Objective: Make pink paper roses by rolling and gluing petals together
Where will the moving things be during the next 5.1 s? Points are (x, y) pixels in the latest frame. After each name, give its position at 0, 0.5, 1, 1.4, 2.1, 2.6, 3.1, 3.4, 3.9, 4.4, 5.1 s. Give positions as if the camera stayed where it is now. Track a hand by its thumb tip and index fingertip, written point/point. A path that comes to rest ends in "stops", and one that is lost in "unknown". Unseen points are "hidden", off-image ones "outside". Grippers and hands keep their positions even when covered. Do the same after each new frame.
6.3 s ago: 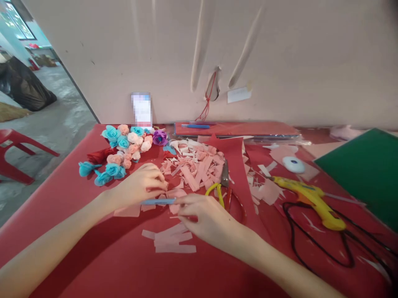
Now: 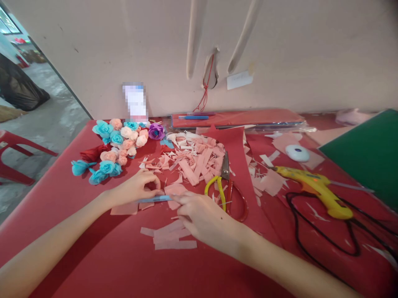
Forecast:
small rolled pink paper petal: hidden hidden hidden (176, 190) (199, 203) (194, 198) (198, 199) (197, 197) (198, 198) (195, 195) (197, 192)
left hand: (161, 191)/(156, 192) (156, 184)/(153, 186) (157, 184)/(155, 187) (162, 182)/(157, 187) (188, 202)/(187, 201) (182, 198)/(181, 189) (186, 202)/(189, 194) (186, 198)/(188, 195) (187, 199)/(188, 196) (181, 192)/(183, 191) (167, 178)/(182, 179)

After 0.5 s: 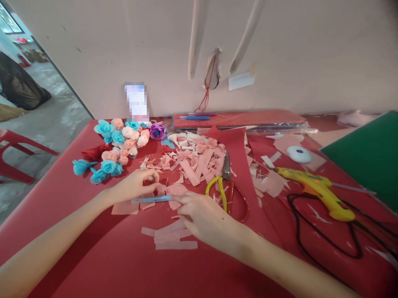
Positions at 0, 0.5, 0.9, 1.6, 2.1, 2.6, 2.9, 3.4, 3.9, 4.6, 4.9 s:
small rolled pink paper petal: hidden hidden (177, 190) (201, 203) (196, 198) (201, 199) (199, 197) (201, 198) (198, 195) (199, 193) (192, 204)
left hand: (157, 184)/(154, 186) (158, 184)/(156, 187) (163, 182)/(158, 187) (191, 202)/(190, 202) (184, 198)/(183, 189) (189, 202)/(192, 195) (189, 198)/(191, 196) (189, 199)/(191, 196) (183, 193)/(186, 191) (169, 178)/(185, 179) (190, 205)/(204, 211)
right hand: (183, 210)/(181, 221) (180, 207)/(177, 220) (187, 196)/(182, 211) (199, 207)/(201, 228) (206, 202)/(199, 208) (211, 204)/(205, 214) (207, 201)/(198, 208) (206, 203)/(200, 210) (202, 200)/(198, 207) (202, 201)/(203, 212) (195, 208)/(199, 221)

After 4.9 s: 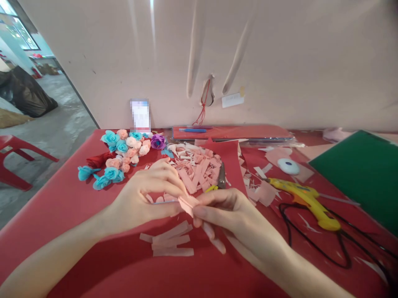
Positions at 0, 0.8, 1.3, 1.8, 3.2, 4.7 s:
left hand: (185, 206)/(196, 210) (183, 203)/(183, 208) (175, 190)/(174, 196) (191, 207)/(199, 210) (186, 206)/(183, 211) (190, 203)/(189, 209)
right hand: (190, 209)/(192, 219) (194, 205)/(189, 215) (197, 203)/(194, 215) (191, 210)/(195, 222) (201, 207)/(193, 225) (199, 206)/(190, 208)

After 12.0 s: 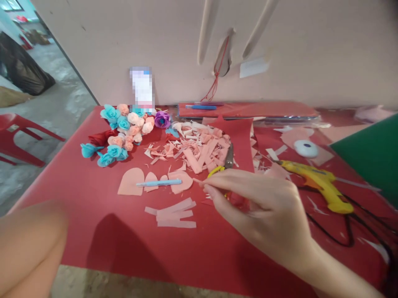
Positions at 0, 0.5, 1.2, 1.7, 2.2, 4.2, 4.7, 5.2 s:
small rolled pink paper petal: (198, 182) (193, 184) hidden hidden hidden hidden hidden (190, 177)
right hand: (209, 184)/(201, 195) (201, 184)/(194, 198) (180, 190)/(171, 196) stops

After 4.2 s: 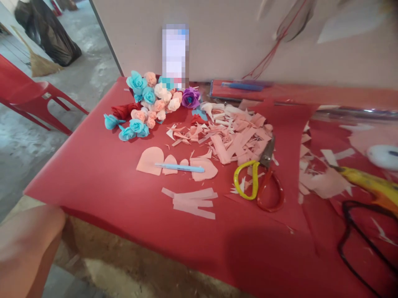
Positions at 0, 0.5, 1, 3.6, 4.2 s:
small rolled pink paper petal: hidden hidden (238, 164) (246, 155) (246, 158)

